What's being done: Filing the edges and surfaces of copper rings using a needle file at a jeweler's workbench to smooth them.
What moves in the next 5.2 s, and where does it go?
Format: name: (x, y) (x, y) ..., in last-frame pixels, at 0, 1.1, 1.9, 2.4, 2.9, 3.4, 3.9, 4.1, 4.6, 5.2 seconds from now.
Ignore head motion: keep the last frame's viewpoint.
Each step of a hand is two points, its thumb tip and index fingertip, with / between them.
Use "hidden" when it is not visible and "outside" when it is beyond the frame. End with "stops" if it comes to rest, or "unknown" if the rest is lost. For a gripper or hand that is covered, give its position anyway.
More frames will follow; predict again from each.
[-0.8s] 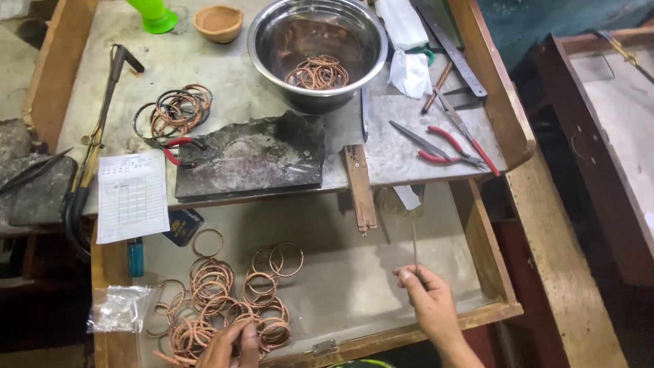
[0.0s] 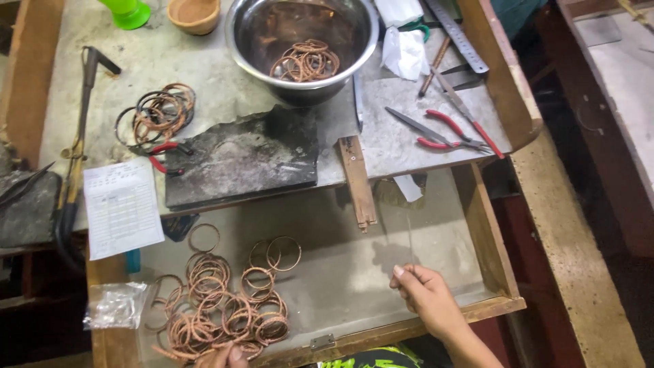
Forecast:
thin metal needle file: (412, 245) (426, 220) (424, 226) (421, 230) (425, 235) (389, 269) (420, 242) (426, 241) (420, 276) (434, 278)
bunch of fire-darkened copper rings: (163, 112) (174, 102) (215, 105) (275, 146) (271, 151) stops
partly blackened twisted copper ring: hidden hidden hidden hidden (320, 213) (354, 267) (367, 287) stops
left hand: (233, 342)/(232, 339) (199, 122)/(167, 111) (228, 128)/(214, 134) (268, 166)/(267, 160) (291, 223)/(302, 221) (326, 275)/(331, 268) (346, 290)/(348, 271) (346, 294)/(347, 276) (348, 299)/(353, 281) (349, 302)/(355, 285)
right hand: (398, 268)/(396, 287) (416, 252)/(405, 263) (414, 254)/(403, 263) (413, 256)/(403, 265) (398, 273)/(393, 252) (371, 289)/(365, 285) (393, 292)/(383, 287) (393, 292)/(384, 287) (387, 304)/(377, 287) (390, 299)/(381, 289)

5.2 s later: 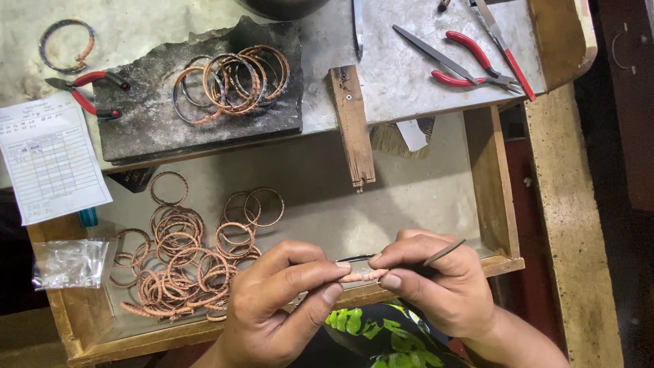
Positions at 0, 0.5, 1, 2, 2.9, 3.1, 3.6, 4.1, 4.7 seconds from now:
thin metal needle file: (441, 255) (418, 265) (404, 267) (436, 203) (408, 220) (415, 221) (383, 259) (382, 264) (407, 236)
partly blackened twisted copper ring: (360, 268) (353, 265) (350, 265) (335, 255) (344, 270) (330, 269) (332, 269) (330, 268) (334, 257)
left hand: (337, 287)/(344, 267) (342, 292)/(350, 269) (347, 291)/(349, 272) (303, 249)/(311, 235) (339, 254)/(340, 258) (324, 247)/(329, 232) (318, 246)/(322, 228) (320, 257)/(319, 230) (302, 264)/(309, 242)
right hand: (386, 278)/(376, 264) (375, 283)/(367, 271) (369, 281)/(360, 270) (391, 244)/(381, 226) (369, 257)/(354, 230) (369, 279)/(356, 255) (344, 303)/(344, 290) (345, 299)/(344, 287) (364, 275)/(356, 266)

